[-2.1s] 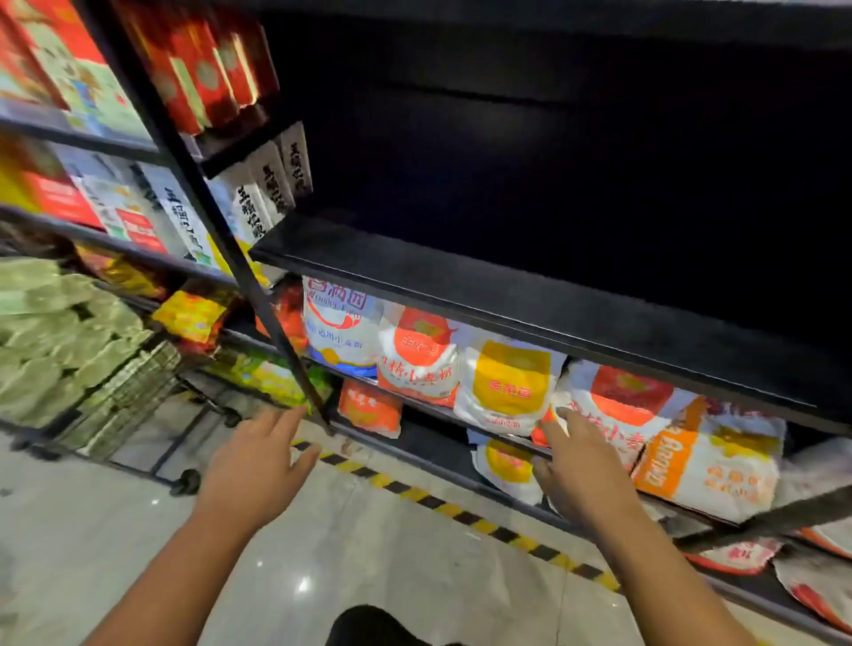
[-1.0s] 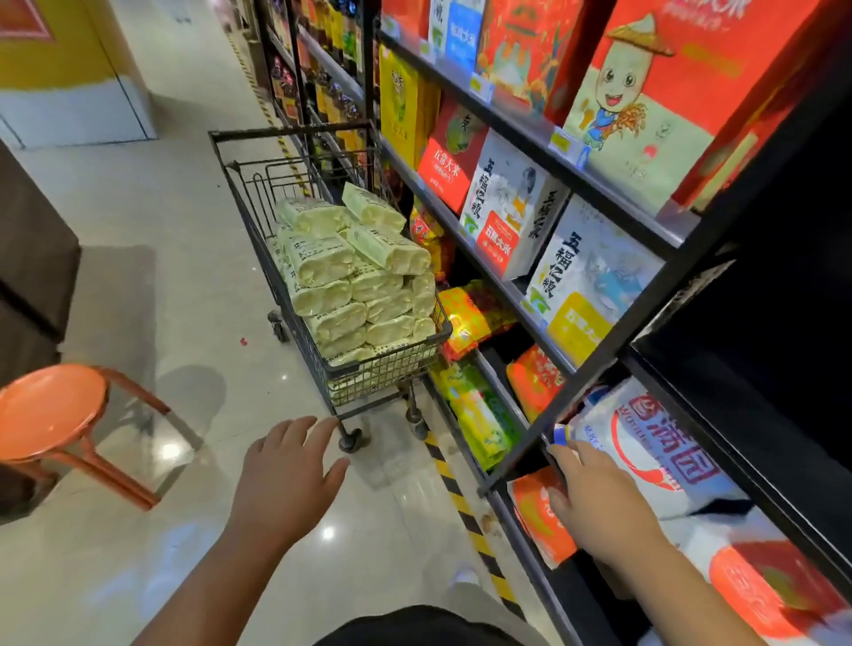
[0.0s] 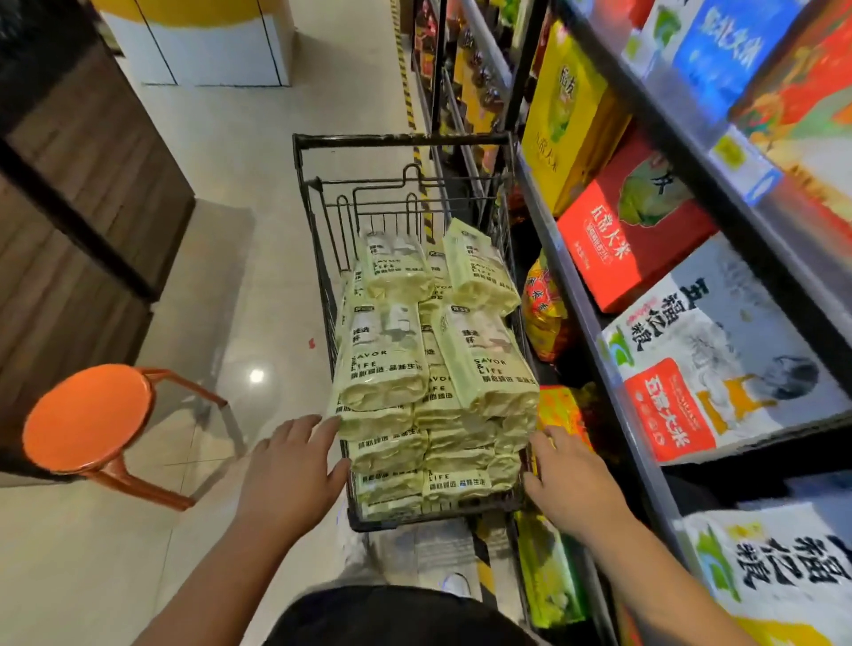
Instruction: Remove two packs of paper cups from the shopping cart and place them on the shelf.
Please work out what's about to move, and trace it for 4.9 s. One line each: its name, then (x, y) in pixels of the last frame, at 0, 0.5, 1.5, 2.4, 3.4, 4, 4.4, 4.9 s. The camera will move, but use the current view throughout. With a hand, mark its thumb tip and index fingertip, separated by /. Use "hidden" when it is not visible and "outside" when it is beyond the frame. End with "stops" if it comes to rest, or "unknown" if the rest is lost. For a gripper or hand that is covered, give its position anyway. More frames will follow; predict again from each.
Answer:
light green pack of paper cups: (382, 353) (382, 353) (399, 340) (382, 325) outside hidden hidden hidden
light green pack of paper cups: (485, 360) (485, 360) (474, 352) (474, 376) hidden hidden hidden hidden
left hand: (345, 461)/(332, 422) (336, 354)/(328, 334) (404, 358)/(379, 370) (377, 370)/(375, 343) outside unknown
right hand: (525, 468)/(528, 433) (487, 373)/(503, 345) (466, 364)/(493, 368) (449, 394)/(488, 384) outside unknown

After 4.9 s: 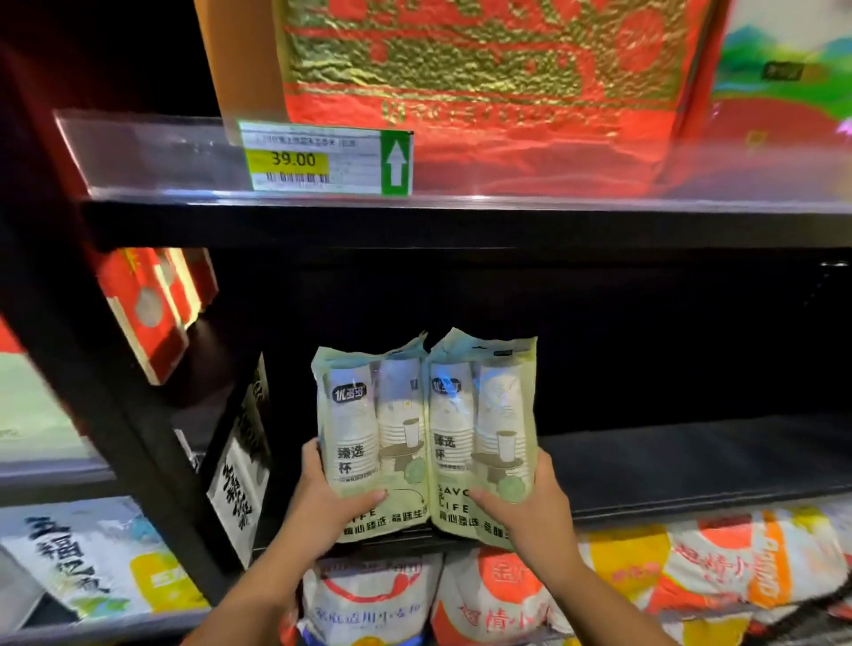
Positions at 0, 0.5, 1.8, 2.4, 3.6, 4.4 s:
light green pack of paper cups: (373, 440) (371, 421) (351, 333) (360, 340) (360, 340) hidden
light green pack of paper cups: (482, 437) (489, 411) (442, 333) (448, 328) (448, 328) hidden
left hand: (383, 498)/(337, 442) (376, 482)/(325, 451) (350, 377)/(319, 356) (344, 460)/(324, 457) outside unknown
right hand: (468, 493)/(509, 450) (468, 488)/(485, 439) (436, 370)/(463, 350) (493, 450)/(503, 430) outside outside

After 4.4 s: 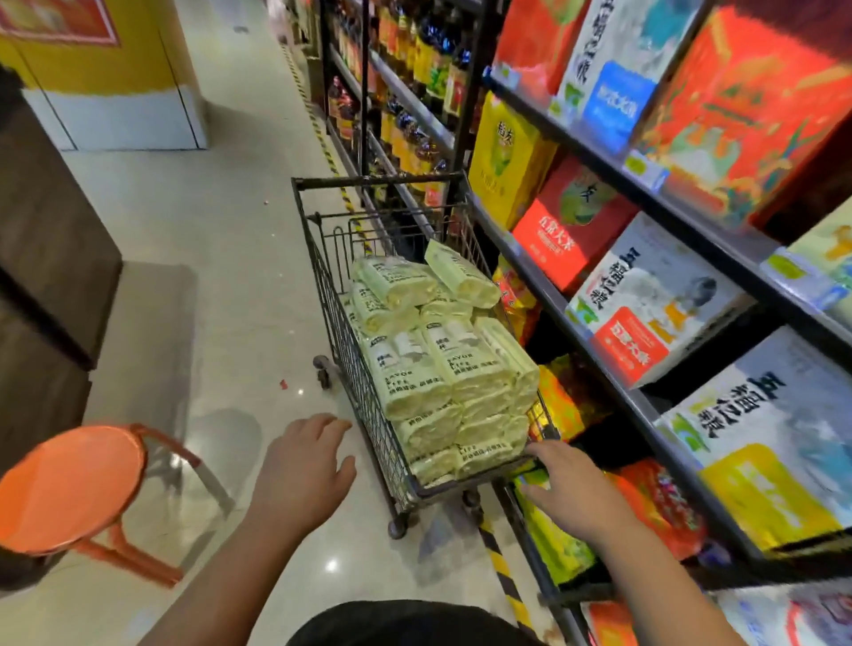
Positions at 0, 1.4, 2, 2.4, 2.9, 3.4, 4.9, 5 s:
light green pack of paper cups: (397, 280) (397, 280) (392, 281) (402, 289) (417, 284) (455, 245) outside outside
light green pack of paper cups: (462, 273) (462, 273) (452, 277) (456, 284) (484, 278) (565, 267) hidden hidden
left hand: (345, 476)/(340, 444) (413, 269)/(397, 264) (412, 282)/(371, 285) (423, 291)/(408, 297) (436, 305)/(405, 290) (454, 296)/(430, 248) unknown
right hand: (520, 482)/(527, 443) (473, 268)/(476, 268) (450, 273)/(477, 283) (466, 275)/(474, 288) (496, 296)/(499, 280) (562, 278)/(590, 264) unknown

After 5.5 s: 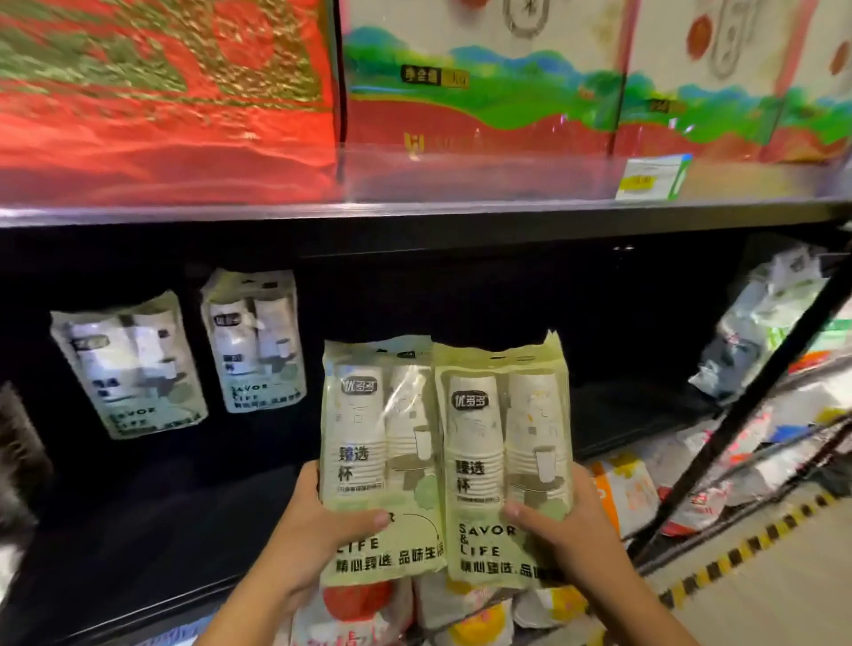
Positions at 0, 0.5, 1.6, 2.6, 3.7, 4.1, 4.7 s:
light green pack of paper cups: (381, 459) (389, 389) (379, 339) (362, 329) (364, 324) (364, 324) hidden
light green pack of paper cups: (505, 462) (476, 387) (455, 335) (436, 317) (430, 322) (430, 322) hidden
left hand: (389, 543)/(356, 474) (394, 450)/(374, 431) (379, 398)/(343, 374) (357, 379)/(329, 365) outside outside unknown
right hand: (502, 521)/(530, 467) (477, 433)/(501, 393) (451, 381)/(468, 354) (434, 361)/(451, 338) (568, 570)/(543, 543) outside/(439, 635) outside

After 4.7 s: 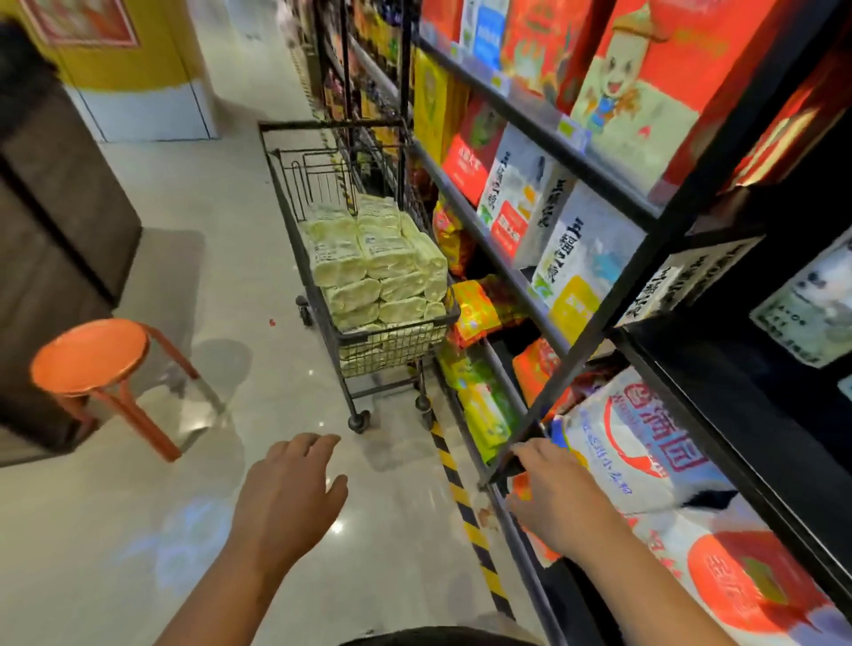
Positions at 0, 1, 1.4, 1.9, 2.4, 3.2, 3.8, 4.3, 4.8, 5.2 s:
light green pack of paper cups: (334, 253) (334, 253) (334, 253) (334, 253) (336, 252) (341, 246) (352, 230) (366, 187) (419, 198) (483, 238)
light green pack of paper cups: (387, 246) (387, 246) (387, 246) (387, 246) (385, 248) (388, 255) (404, 241) (418, 194) (458, 225) (496, 285)
left hand: (346, 469)/(337, 425) (355, 279)/(340, 264) (344, 252)/(325, 240) (322, 247)/(311, 246) (334, 255)/(309, 261) (357, 244)/(318, 266) (363, 245)/(348, 239) (354, 206)/(353, 198) (388, 204)/(400, 198) (427, 259)/(452, 238)
right hand: (504, 491)/(509, 454) (445, 267)/(443, 249) (424, 253)/(423, 242) (386, 240)/(390, 237) (379, 251)/(402, 239) (390, 253)/(410, 254) (399, 227)/(420, 244) (396, 199)/(413, 199) (419, 237)/(443, 228) (439, 296)/(472, 297)

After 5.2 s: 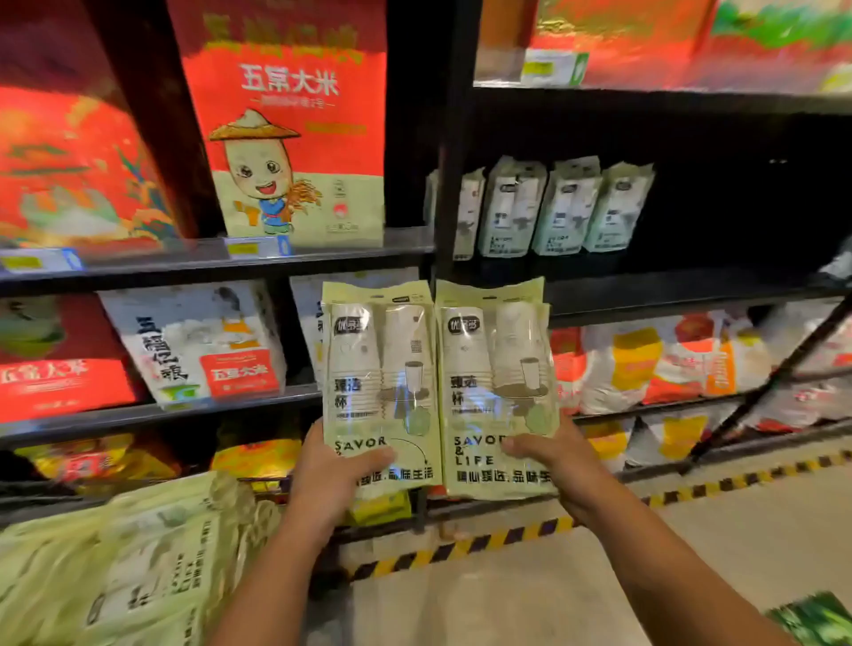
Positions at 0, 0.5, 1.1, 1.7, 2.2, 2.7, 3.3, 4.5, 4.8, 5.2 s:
light green pack of paper cups: (381, 386) (716, 373) outside (747, 237) (730, 231) (729, 222) (720, 213) (685, 202) stops
light green pack of paper cups: (497, 388) outside outside (843, 247) (801, 232) (779, 227) (764, 223) (718, 203) stops
left hand: (398, 459)/(374, 419) (723, 454)/(691, 401) outside/(790, 323) (741, 267)/(708, 257) (722, 264)/(701, 250) (721, 265)/(713, 258) (701, 255)/(692, 236) (663, 234)/(648, 223) (669, 248)/(642, 237) (697, 274)/(672, 265)
right hand: (500, 450)/(505, 415) outside outside (835, 272)/(828, 271) (797, 253)/(785, 251) (773, 258)/(774, 244) (749, 258)/(751, 250) (706, 234)/(718, 222) (708, 243)/(719, 233) (754, 269)/(753, 260)

